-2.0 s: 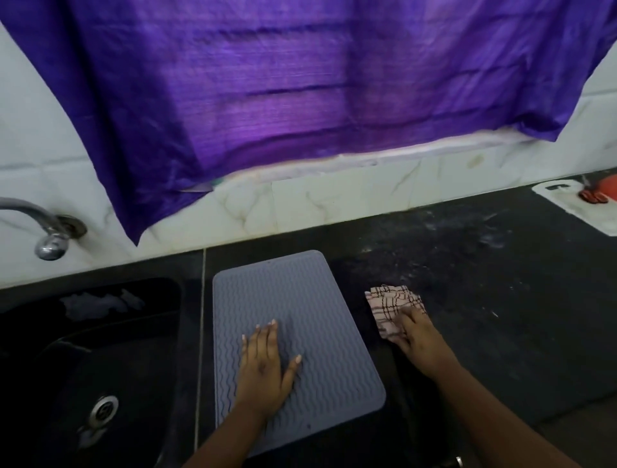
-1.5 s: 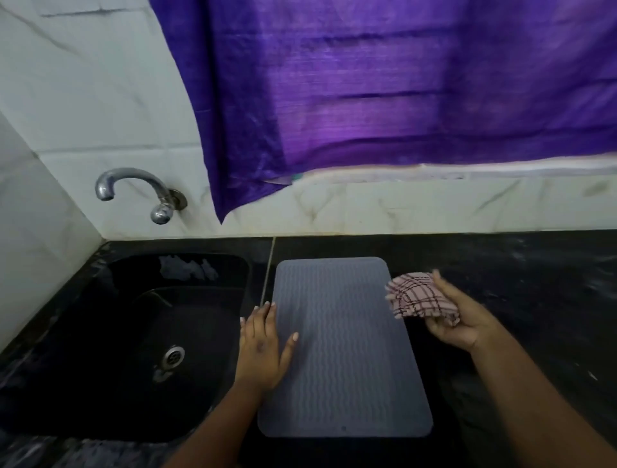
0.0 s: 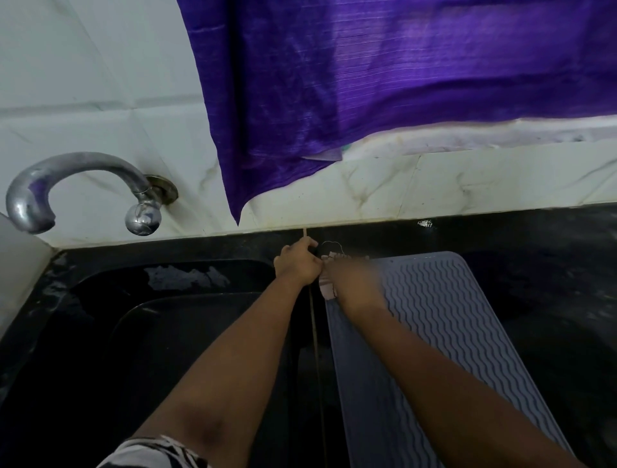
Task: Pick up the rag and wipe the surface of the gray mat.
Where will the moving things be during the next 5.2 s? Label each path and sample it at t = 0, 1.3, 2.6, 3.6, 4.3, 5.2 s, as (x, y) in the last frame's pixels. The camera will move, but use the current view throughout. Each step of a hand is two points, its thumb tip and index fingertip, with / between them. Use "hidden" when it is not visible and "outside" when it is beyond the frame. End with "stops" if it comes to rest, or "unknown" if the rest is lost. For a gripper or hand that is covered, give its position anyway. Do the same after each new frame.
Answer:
checkered rag: (331, 277) (363, 404) outside outside (394, 311) (378, 266)
left hand: (319, 258)/(316, 242) (326, 268)/(301, 248) (356, 312)/(339, 284) (355, 348)/(354, 321) (344, 293)/(339, 280) (348, 284)/(342, 259)
right hand: (343, 286)/(329, 256) (368, 398)/(348, 387) outside outside/(354, 440) (399, 299)/(389, 285) (379, 278)/(373, 254)

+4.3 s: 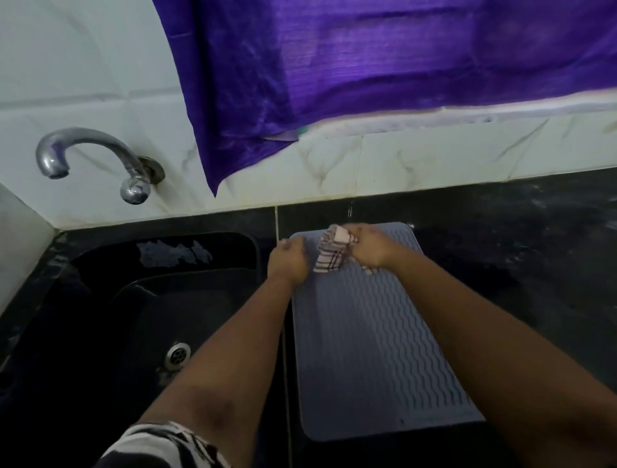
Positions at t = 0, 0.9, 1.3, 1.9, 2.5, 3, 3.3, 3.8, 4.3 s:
checkered rag: (335, 249) (330, 225) (339, 327) (334, 337) (334, 354) (395, 315) (351, 220) (347, 293) (339, 267)
left hand: (303, 248)/(301, 241) (309, 246)/(305, 226) (306, 247)/(306, 227) (305, 246)/(305, 227) (335, 269)/(327, 248) (332, 245)/(319, 240) (327, 252)/(321, 234) (322, 251)/(315, 231) (321, 252)/(314, 231)
right hand: (340, 241)/(334, 234) (331, 235)/(328, 218) (331, 332)/(328, 320) (328, 346)/(323, 325) (329, 363)/(327, 349) (397, 312)/(389, 311) (345, 222)/(344, 222) (341, 298)/(346, 301) (333, 275)/(336, 273)

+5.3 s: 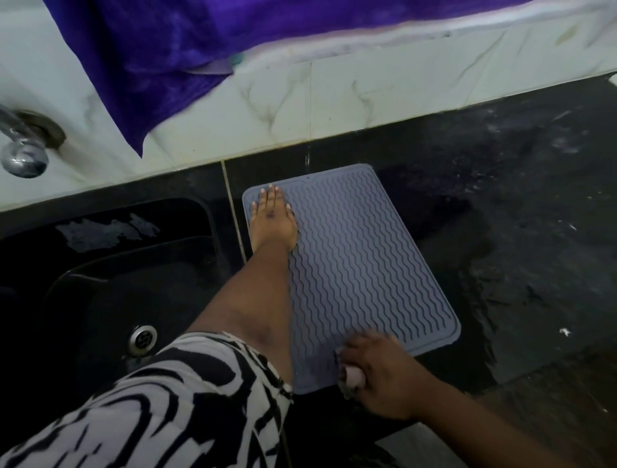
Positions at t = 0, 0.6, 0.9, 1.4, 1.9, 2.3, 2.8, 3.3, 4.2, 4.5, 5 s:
checkered rag: (350, 373) (322, 162) (304, 194) (342, 233) (345, 289) (340, 252) (377, 362) (400, 263) (355, 264) (332, 192) (378, 321)
left hand: (282, 205)/(272, 186) (302, 196)/(295, 177) (300, 198)/(293, 177) (299, 196)/(292, 176) (297, 195)/(292, 175) (315, 212)/(309, 199) (321, 233)/(307, 212) (331, 265)/(310, 203) (313, 266)/(294, 190) stops
right hand: (346, 386)/(333, 361) (314, 160)/(312, 166) (304, 195)/(302, 179) (332, 235)/(334, 236) (344, 297)/(333, 270) (338, 262)/(335, 248) (376, 373)/(357, 336) (385, 261)/(378, 259) (358, 271)/(351, 265) (330, 200)/(331, 198) (377, 329)/(371, 321)

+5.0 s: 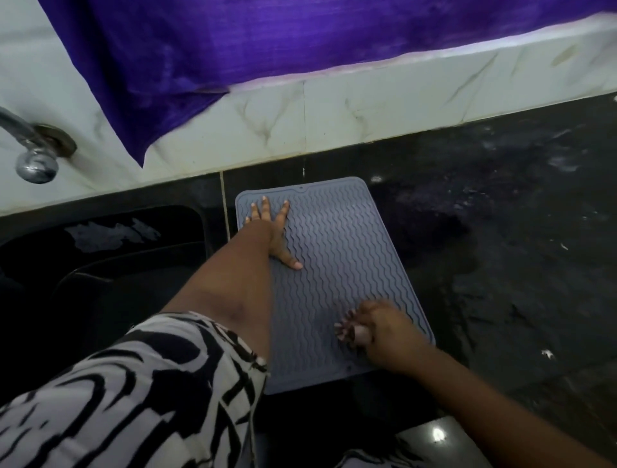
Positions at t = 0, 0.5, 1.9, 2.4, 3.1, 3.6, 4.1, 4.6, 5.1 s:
checkered rag: (354, 332) (346, 321) (339, 240) (318, 203) (330, 235) (351, 285) (374, 359) (334, 174) (335, 224)
left hand: (297, 270)/(284, 200) (299, 268)/(286, 201) (323, 245)/(306, 179) (312, 245)/(305, 179) (314, 244)/(305, 183) (314, 243)/(310, 197) (314, 238)/(311, 207) (331, 229)/(310, 186) (327, 249)/(306, 184)
right hand: (351, 340)/(348, 331) (344, 329)/(333, 306) (337, 246)/(333, 239) (317, 201)/(315, 196) (334, 242)/(333, 233) (344, 291)/(353, 292) (386, 365)/(376, 363) (334, 173)/(331, 175) (333, 226)/(330, 220)

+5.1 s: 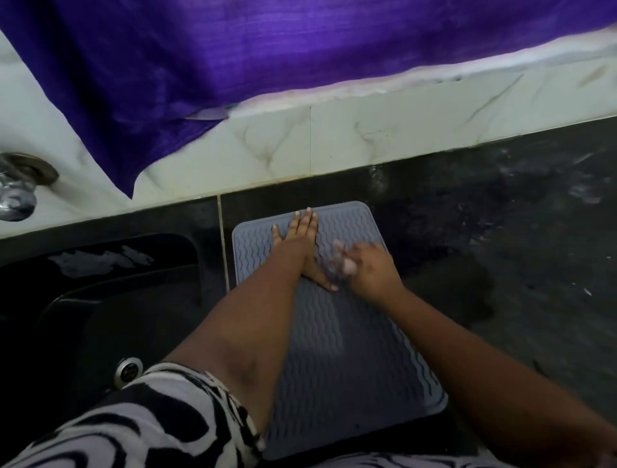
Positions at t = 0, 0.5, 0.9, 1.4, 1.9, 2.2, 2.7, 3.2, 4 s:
checkered rag: (342, 263) (341, 251) (379, 370) (361, 333) (421, 446) (430, 320) (328, 216) (372, 318) (379, 339)
left hand: (333, 290)/(310, 214) (323, 294)/(311, 212) (322, 289)/(312, 214) (333, 308)/(322, 254) (334, 307)/(322, 252) (336, 277)/(322, 242) (329, 279)/(320, 213) (331, 285)/(319, 212) (327, 285)/(325, 216)
right hand: (340, 266)/(337, 257) (341, 258)/(345, 252) (379, 380)/(372, 369) (362, 343)/(357, 325) (415, 447)/(410, 442) (426, 327)/(413, 318) (330, 222)/(326, 208) (368, 323)/(373, 319) (371, 337)/(379, 347)

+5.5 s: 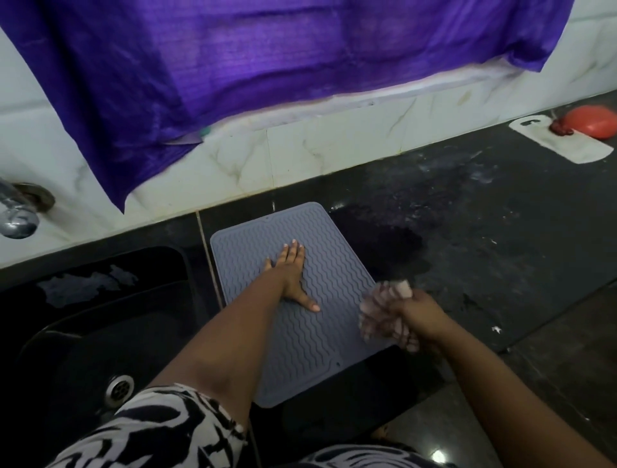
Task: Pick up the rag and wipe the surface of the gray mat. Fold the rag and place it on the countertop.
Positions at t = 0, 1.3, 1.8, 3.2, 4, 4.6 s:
checkered rag: (386, 313) (350, 265) (343, 265) (370, 320) (409, 357) (447, 326)
left hand: (317, 310)/(300, 244) (323, 254)/(301, 208) (321, 253)/(305, 218) (341, 282)/(327, 260) (341, 297)/(326, 275) (455, 337)/(434, 297)
right hand: (384, 312)/(380, 317) (345, 265)/(352, 266) (344, 268)/(337, 253) (369, 329)/(372, 317) (400, 344)/(392, 333) (436, 304)/(434, 288)

